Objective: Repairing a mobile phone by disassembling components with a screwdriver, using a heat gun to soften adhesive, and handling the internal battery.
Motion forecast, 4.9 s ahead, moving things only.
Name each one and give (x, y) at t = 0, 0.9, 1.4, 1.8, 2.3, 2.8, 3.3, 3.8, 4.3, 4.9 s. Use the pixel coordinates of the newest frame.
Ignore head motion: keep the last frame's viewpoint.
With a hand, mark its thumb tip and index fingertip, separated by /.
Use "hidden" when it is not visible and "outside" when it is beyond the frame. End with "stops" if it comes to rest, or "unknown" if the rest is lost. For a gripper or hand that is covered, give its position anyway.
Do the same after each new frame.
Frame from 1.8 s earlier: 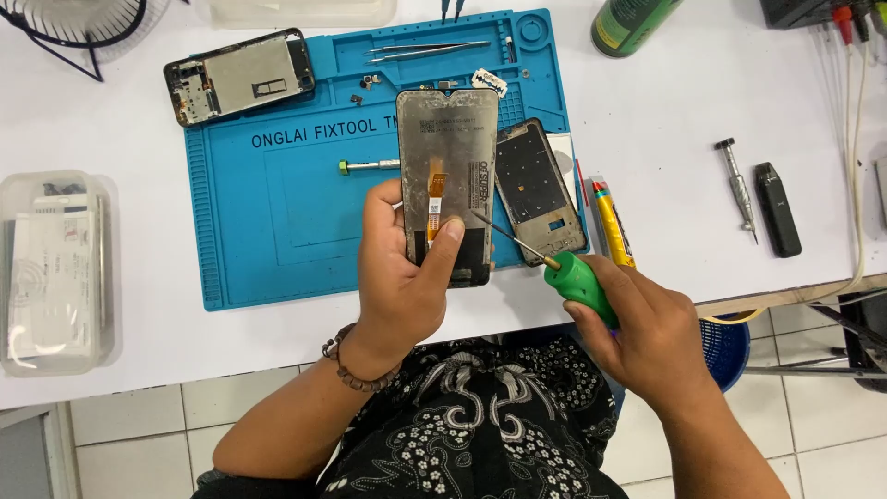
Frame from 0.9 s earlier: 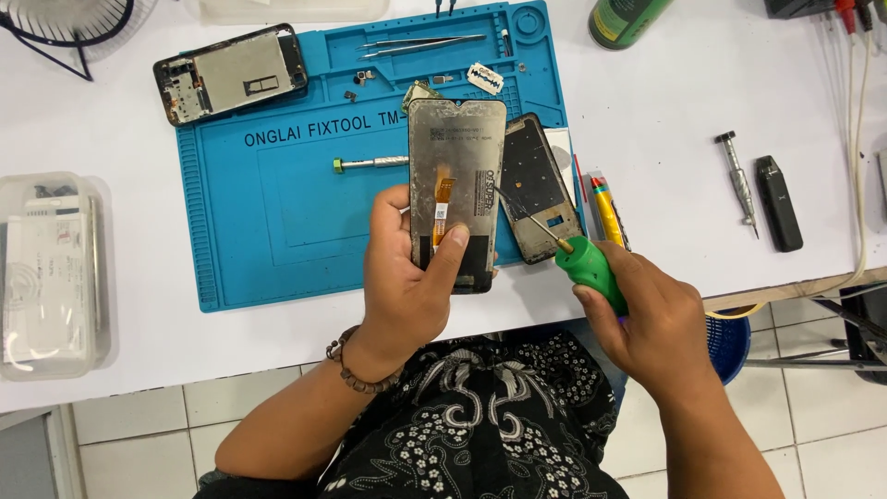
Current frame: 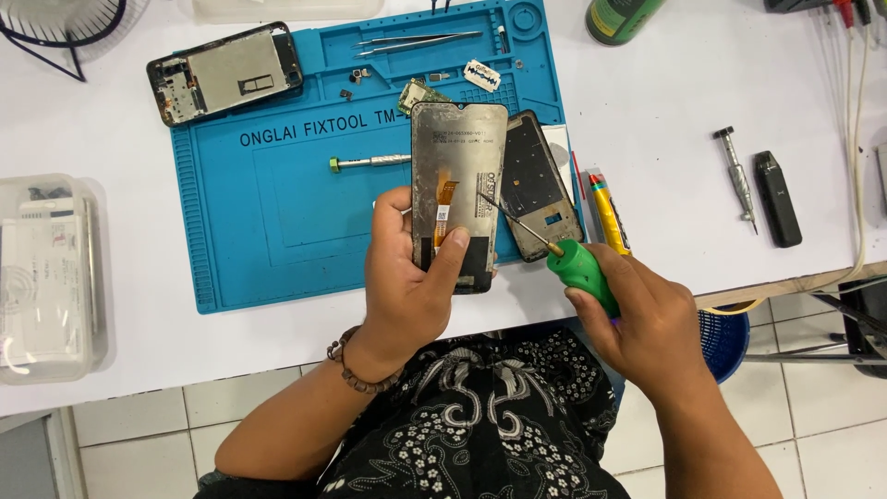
phone display panel with orange flex cable: (457, 197) (461, 202) (464, 206) (465, 211) (474, 210) (480, 222) (483, 229) (501, 249) (505, 265) (524, 288)
green electric glue remover tool: (583, 276) (585, 272) (589, 264) (594, 261) (607, 257) (626, 255) (640, 255) (655, 277) (660, 284) (624, 261)
left hand: (470, 237)/(450, 199) (469, 240)/(449, 203) (473, 245)/(454, 204) (472, 248)/(457, 208) (479, 249)/(462, 205) (489, 258)/(474, 219) (488, 269)/(481, 233) (480, 279)/(478, 243) (483, 296)/(484, 269) (501, 333)/(525, 276)
right hand: (575, 290)/(587, 249) (572, 281)/(588, 243) (575, 274)/(590, 238) (584, 270)/(597, 235) (596, 268)/(612, 232) (616, 266)/(633, 231) (627, 268)/(645, 230) (644, 293)/(661, 249) (648, 303)/(662, 256) (588, 288)/(603, 241)

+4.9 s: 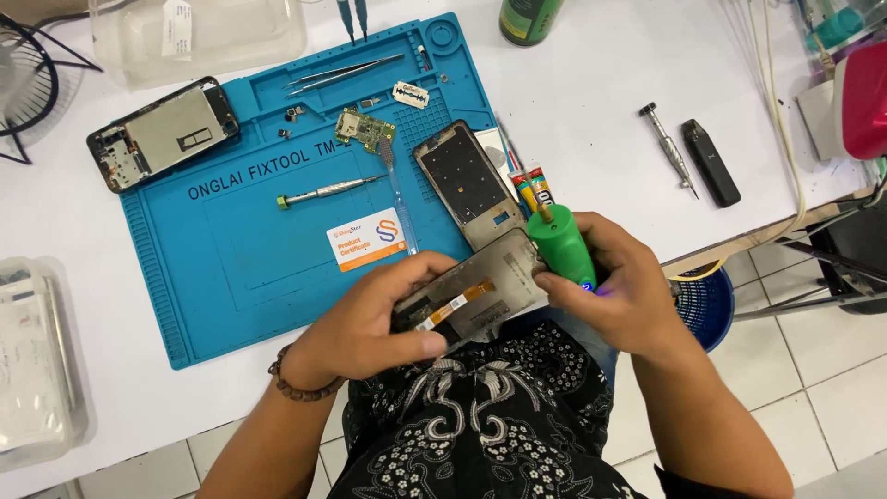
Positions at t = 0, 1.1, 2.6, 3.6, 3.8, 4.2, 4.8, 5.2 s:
phone display panel with orange flex cable: (471, 292) (369, 200) (363, 203) (364, 208) (369, 214) (369, 215) (375, 219) (377, 223)
green electric glue remover tool: (564, 249) (566, 287) (538, 265) (541, 267) (542, 260) (535, 258) (531, 252) (532, 245)
left hand: (448, 341)/(470, 281) (375, 210)/(326, 141) (368, 223)/(330, 156) (367, 220)/(332, 163) (370, 223)/(337, 166) (371, 222)/(341, 165) (376, 227)/(351, 171) (377, 229)/(356, 170)
right hand: (536, 281)/(542, 234) (557, 301)/(552, 260) (518, 272)/(518, 232) (524, 282)/(525, 236) (524, 274)/(526, 229) (517, 271)/(520, 228) (512, 265)/(516, 220) (513, 256)/(516, 214)

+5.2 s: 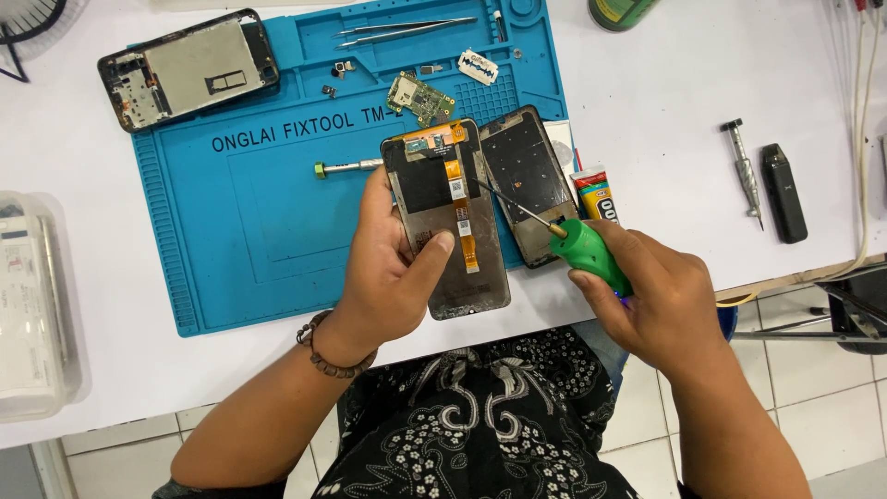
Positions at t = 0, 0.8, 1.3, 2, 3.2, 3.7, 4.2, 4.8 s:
phone display panel with orange flex cable: (445, 219) (361, 210) (299, 248) (295, 241) stops
green electric glue remover tool: (590, 258) (711, 179) (693, 159) (712, 175) stops
T-7000 glue tube: (599, 201) (599, 201) (599, 201) (649, 157) hidden (650, 161) stops
phone middle frame with black plate: (529, 184) (529, 184) (529, 184) (523, 170) (467, 170) stops
silver phone battery: (560, 147) (560, 147) (560, 147) (560, 147) (560, 147) (548, 155) (663, 191) (633, 346)
clear toothbrush with purple head: hidden (481, 207) (481, 207) (481, 207) (427, 275) (414, 241) (575, 269) hidden
left hand: (449, 229)/(429, 154) (371, 219)/(354, 136) (293, 256)/(253, 188) (570, 278)/(592, 230) (437, 187)/(436, 193) (402, 189)/(401, 162) (548, 264)/(557, 229) (772, 315)/(770, 321)
right hand: (578, 272)/(589, 227) (693, 191)/(735, 158) (669, 165)/(725, 133) (646, 202)/(677, 169) (542, 97)/(550, 53) (543, 194)/(597, 115) (692, 211)/(721, 174) (671, 336)/(665, 331)

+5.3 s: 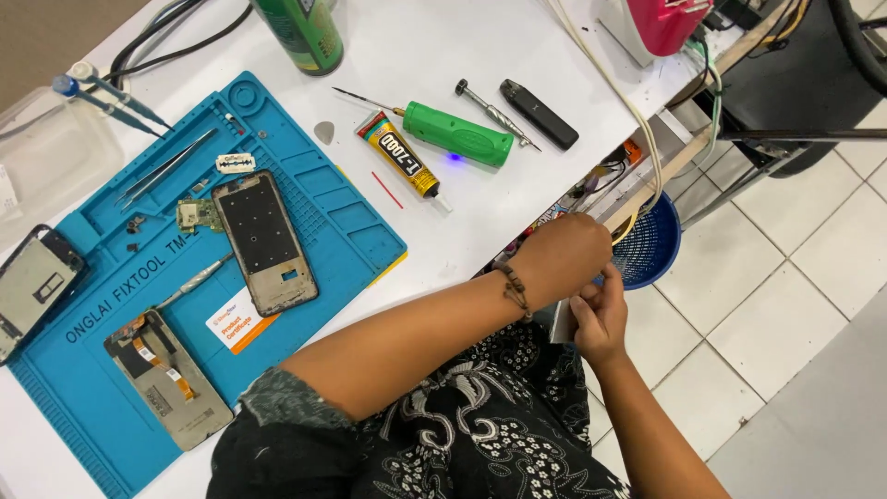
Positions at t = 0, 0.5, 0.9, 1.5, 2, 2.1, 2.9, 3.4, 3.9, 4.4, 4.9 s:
silver phone battery: (563, 320) (548, 292) (492, 267) (455, 265) (427, 271) (430, 267) (413, 263) (402, 261) (433, 246) (439, 248) (440, 249)
left hand: (592, 245)/(585, 256) (499, 268)/(500, 244) (473, 280)/(475, 258) (393, 267)/(402, 232) (371, 247)/(388, 235) (371, 248)/(388, 227) (385, 261)/(381, 221) (383, 262)/(375, 220) (390, 251)/(359, 197) (376, 246)/(354, 200) (375, 244)/(361, 202)
right hand: (578, 300)/(590, 261) (572, 258)/(569, 242) (521, 259)/(519, 244) (429, 282)/(429, 296) (401, 289)/(398, 264) (405, 286)/(405, 256) (425, 276)/(415, 258) (425, 274)/(413, 254) (417, 271)/(421, 234) (408, 259)/(420, 228) (407, 269)/(429, 230)

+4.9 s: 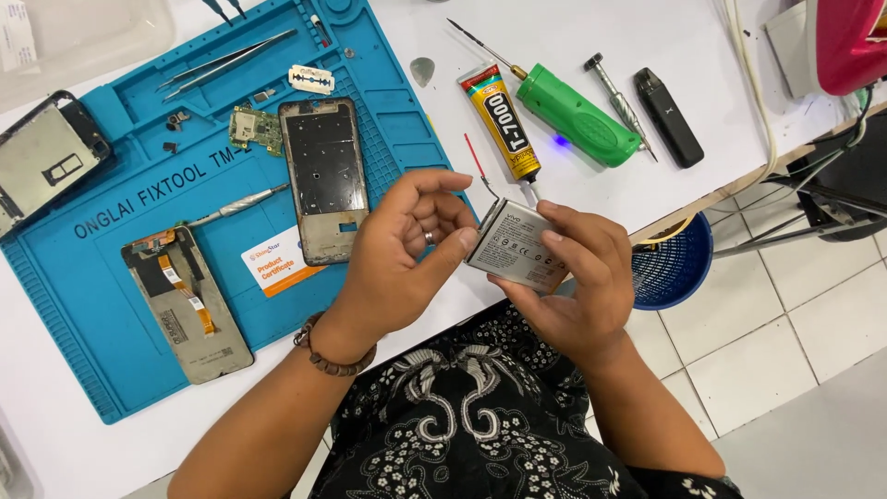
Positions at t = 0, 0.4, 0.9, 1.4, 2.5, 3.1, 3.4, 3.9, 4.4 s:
silver phone battery: (518, 245) (518, 247) (525, 249) (528, 262) (508, 258) (496, 253) (474, 240) (458, 228) (468, 235)
left hand: (470, 231)/(466, 178) (474, 235)/(483, 242) (471, 246)/(487, 234) (468, 254)/(451, 208) (466, 240)/(473, 238) (467, 241)/(472, 218) (455, 221)/(457, 213) (468, 230)/(466, 218) (447, 229)/(458, 225)
right hand: (497, 268)/(546, 235) (491, 272)/(546, 234) (508, 299)/(541, 231) (573, 256)/(497, 235) (472, 287)/(516, 251) (465, 284)/(516, 240) (489, 292)/(530, 220) (493, 219)/(532, 209) (485, 216)/(520, 210)

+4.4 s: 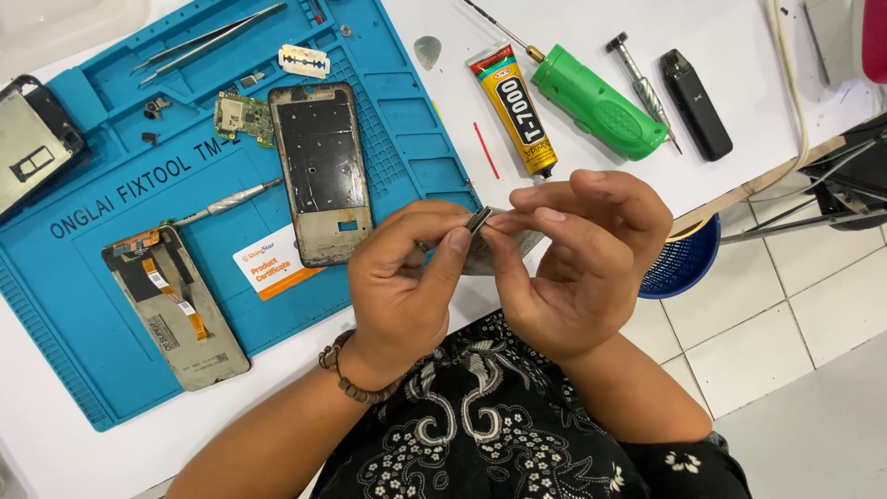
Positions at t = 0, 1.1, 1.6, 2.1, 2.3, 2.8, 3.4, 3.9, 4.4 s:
silver phone battery: (482, 241) (485, 211) (485, 214) (486, 224) (490, 234) (492, 239) (491, 253) (502, 265) (501, 266)
left hand: (459, 233)/(470, 228) (477, 235)/(475, 221) (475, 237)/(476, 217) (464, 228)/(471, 217) (444, 219)/(465, 208) (458, 212)/(475, 207) (463, 218)/(473, 218) (503, 241)/(501, 218) (494, 238)/(501, 235)
right hand: (501, 218)/(545, 218) (499, 213)/(549, 182) (498, 217)/(559, 176) (509, 224)/(507, 205) (512, 229)/(510, 212) (518, 225)/(512, 207) (519, 241)/(511, 226) (526, 222)/(517, 216) (527, 220)/(519, 215)

